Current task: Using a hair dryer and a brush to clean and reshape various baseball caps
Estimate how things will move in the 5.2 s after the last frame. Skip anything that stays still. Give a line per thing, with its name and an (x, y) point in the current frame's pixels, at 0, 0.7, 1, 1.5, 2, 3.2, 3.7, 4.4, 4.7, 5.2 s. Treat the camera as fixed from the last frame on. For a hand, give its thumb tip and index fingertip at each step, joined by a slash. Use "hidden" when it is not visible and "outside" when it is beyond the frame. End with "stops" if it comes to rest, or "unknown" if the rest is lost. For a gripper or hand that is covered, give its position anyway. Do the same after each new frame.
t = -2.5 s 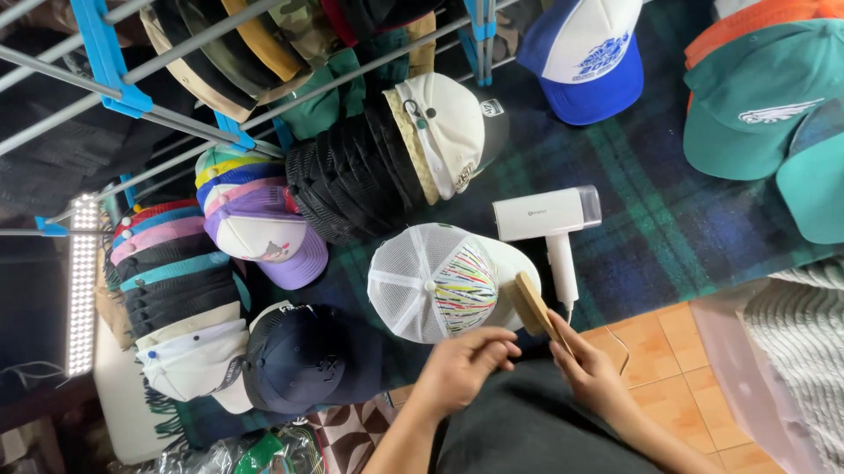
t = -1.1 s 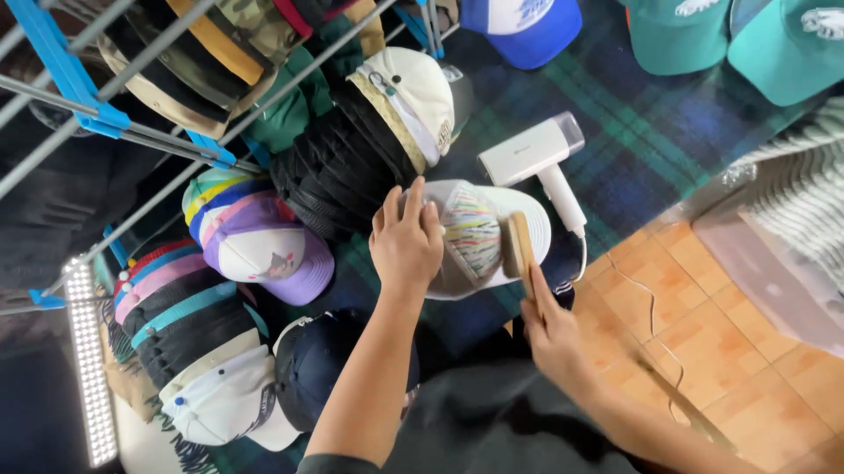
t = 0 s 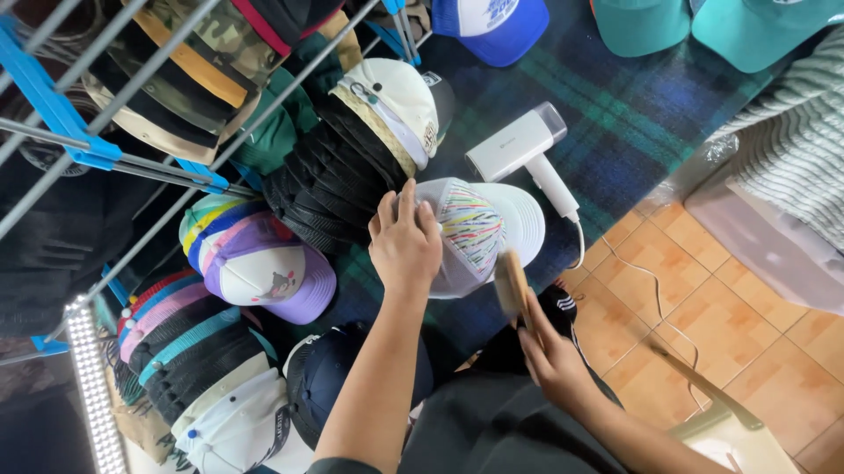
white mesh cap with multicolored streaks: (468, 234) (469, 235) (468, 236) (467, 233) (471, 233) (465, 242) (461, 255) stops
wooden brush: (518, 296) (551, 267) (534, 253) (530, 199) (561, 154) (614, 139) stops
left hand: (422, 206)/(410, 183) (422, 207)/(410, 184) (422, 206)/(410, 182) (423, 206)/(411, 181) (426, 206)/(413, 181) (481, 292)/(480, 293) (440, 302)/(435, 297) (420, 290)/(390, 268) (413, 287)/(389, 266) (404, 289)/(400, 286)
right hand: (524, 335)/(526, 290) (552, 307)/(555, 272) (531, 293)/(538, 255) (540, 231)/(531, 210) (569, 184)/(563, 176) (515, 228)/(487, 195) (534, 215)/(516, 193) (500, 215)/(482, 180) (492, 204)/(475, 178) (489, 197)/(469, 188)

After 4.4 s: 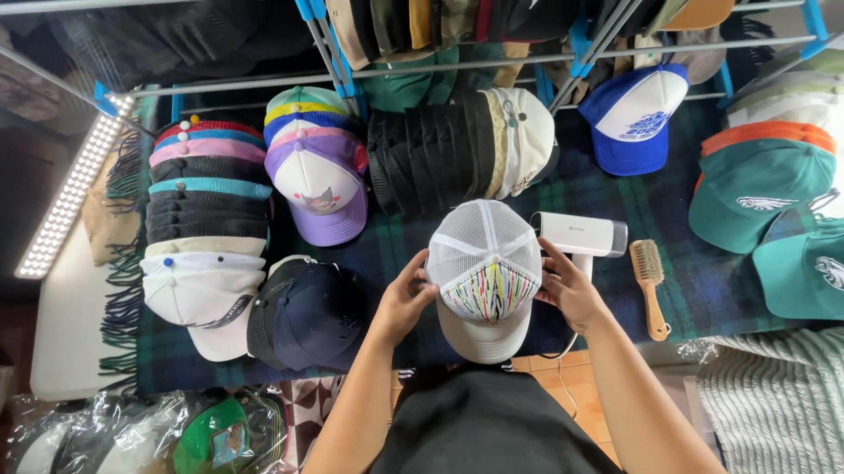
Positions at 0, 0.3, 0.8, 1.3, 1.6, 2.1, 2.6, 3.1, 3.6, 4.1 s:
white mesh cap with multicolored streaks: (485, 279) (488, 279) (488, 278) (505, 345) (496, 334) (488, 343) (491, 330) (488, 305) (495, 301) (488, 299)
left hand: (438, 286)/(424, 251) (438, 280)/(429, 249) (435, 276)/(431, 271) (445, 342)/(445, 335) (438, 323)/(438, 317) (425, 322)/(428, 322) (430, 316)/(430, 318) (430, 279)/(432, 279) (484, 292)/(433, 284) (422, 276)/(430, 274)
right hand: (538, 275)/(542, 240) (540, 263)/(539, 235) (543, 256)/(532, 238) (570, 314)/(561, 317) (552, 292)/(544, 288) (544, 301)/(540, 301) (545, 279)/(537, 278) (542, 263)/(535, 262) (542, 267)/(533, 256) (539, 258)/(536, 241)

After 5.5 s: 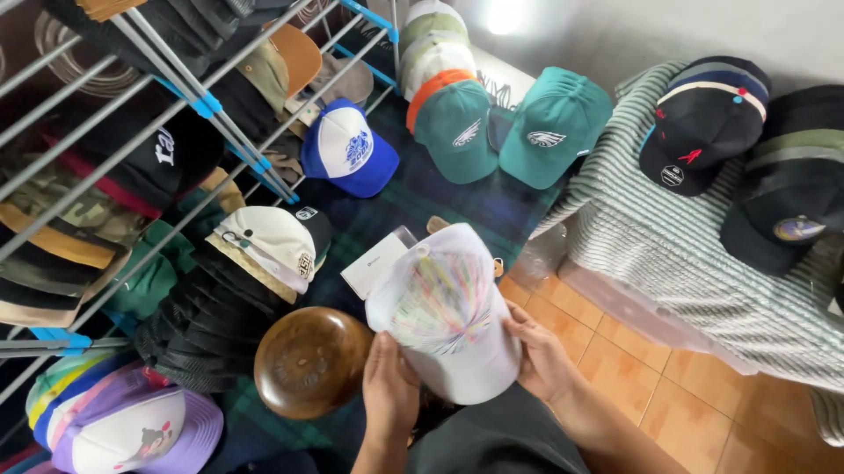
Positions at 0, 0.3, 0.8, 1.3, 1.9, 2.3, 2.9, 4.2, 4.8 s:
white mesh cap with multicolored streaks: (444, 313) (464, 276) (385, 167) (369, 174) (369, 154) stops
left hand: (382, 335)/(408, 321) (445, 325)/(442, 308) (388, 189)/(367, 199) (365, 190)/(345, 199) (357, 272)/(355, 266) outside outside outside outside
right hand: (504, 318)/(487, 299) (517, 280)/(507, 265) (424, 175)/(426, 155) (393, 169)/(392, 150) (412, 248)/(400, 249) (328, 466)/(315, 469) (308, 471)/(310, 466) (305, 465)/(296, 464) (204, 415)/(220, 380)

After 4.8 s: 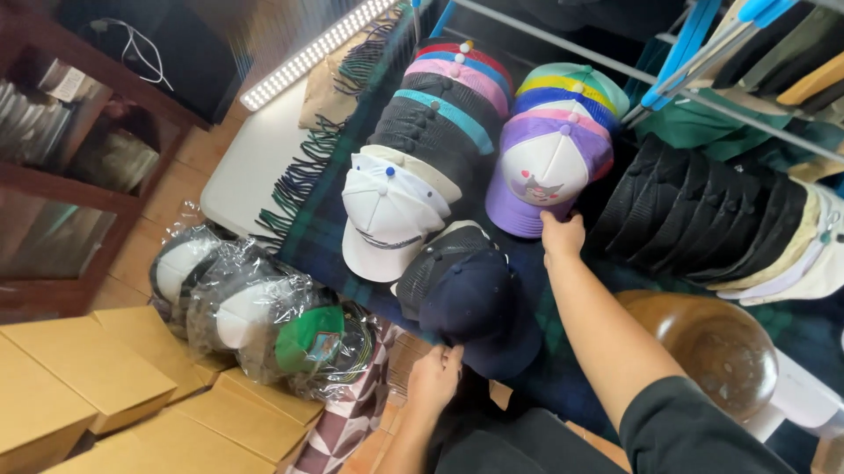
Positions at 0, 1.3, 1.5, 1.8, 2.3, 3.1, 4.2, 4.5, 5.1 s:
wooden brush: outside outside outside outside outside outside (818, 313) (745, 293) (621, 401)
purple and white mesh cap: (545, 171) (820, 442) (761, 397) (738, 391) (734, 386) (803, 420) (783, 412) (738, 400) (679, 382)
left hand: (458, 347)/(455, 370) (713, 373)/(702, 337) (651, 344)/(652, 322) (668, 413)/(621, 350) (647, 402)/(616, 353) (726, 344)/(740, 318) (660, 336)/(678, 311) (612, 352)/(642, 331) (537, 367)/(581, 368)
right hand: (544, 211)/(569, 209) (776, 426)/(751, 394) (764, 317)/(754, 295) (720, 288)/(702, 283) (823, 333)/(791, 316) (773, 450)/(819, 446) outside (801, 329)/(769, 315) (656, 414)/(669, 414)

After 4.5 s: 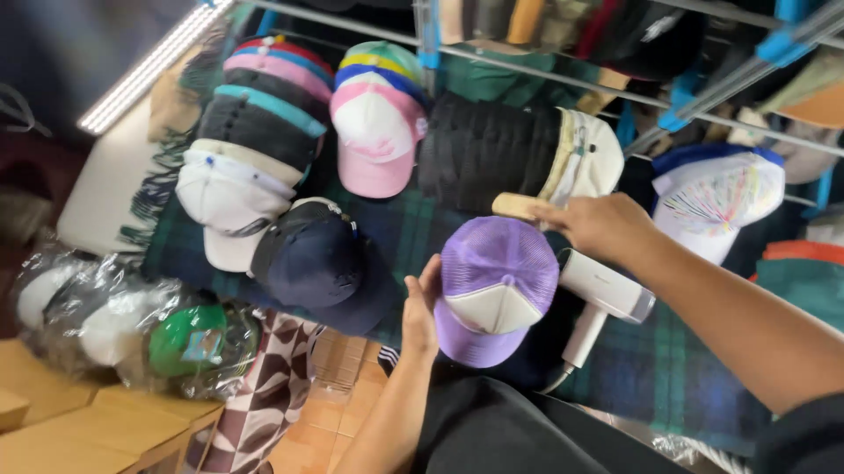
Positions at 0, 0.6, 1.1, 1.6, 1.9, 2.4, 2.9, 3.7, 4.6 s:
wooden brush: (530, 209) (411, 328) (389, 232) (447, 209) (552, 306) (562, 249) (569, 317) (534, 335) (517, 389)
purple and white mesh cap: (493, 290) (450, 287) (450, 287) (450, 287) (469, 283) (488, 286) (495, 287) (487, 286) (487, 289)
left hand: (409, 277)/(444, 256) (389, 316)/(433, 309) (381, 316)/(428, 315) (393, 297)/(434, 306) (421, 308)/(437, 296) (434, 314)/(439, 305) (441, 312)/(443, 302) (446, 309)/(452, 312) (423, 295)/(419, 312)
right hand: (554, 225)/(540, 221) (450, 321)/(463, 320) (422, 228)/(439, 232) (482, 218)/(469, 207) (560, 333)/(565, 313) (547, 280)/(552, 252) (547, 350)/(555, 319) (516, 356)/(537, 339) (508, 417)/(511, 394)

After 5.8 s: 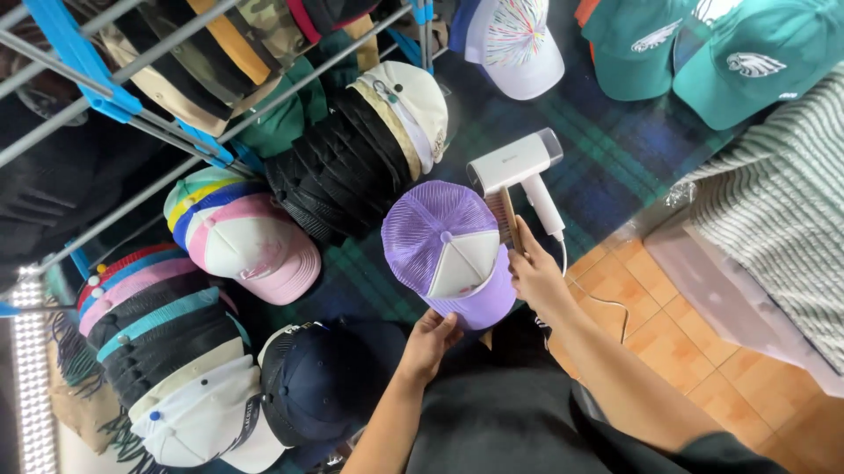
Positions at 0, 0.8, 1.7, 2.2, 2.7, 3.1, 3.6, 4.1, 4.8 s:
wooden brush: (509, 224) (359, 241) (612, 167) stops
purple and white mesh cap: (448, 253) (456, 266) (448, 251) (453, 245) (466, 240) stops
white hair dryer: (518, 167) (518, 167) (518, 167) (515, 165) (525, 173) (534, 165) (534, 186) (517, 149) (470, 130)
left hand: (455, 310)/(458, 309) (452, 312)/(453, 307) (493, 280)/(424, 293) (502, 262)/(415, 290) (444, 252)/(422, 236) (436, 233)/(422, 216) (438, 238)/(435, 225) (434, 238)/(422, 215) (436, 240)/(427, 218)
right hand: (511, 251)/(519, 217) (380, 224)/(397, 220) (607, 176)/(610, 173) (521, 209)/(533, 190) (562, 224)/(549, 196) (561, 217)/(553, 189) (564, 240)/(558, 209) (544, 190)/(537, 178) (525, 163)/(508, 123)

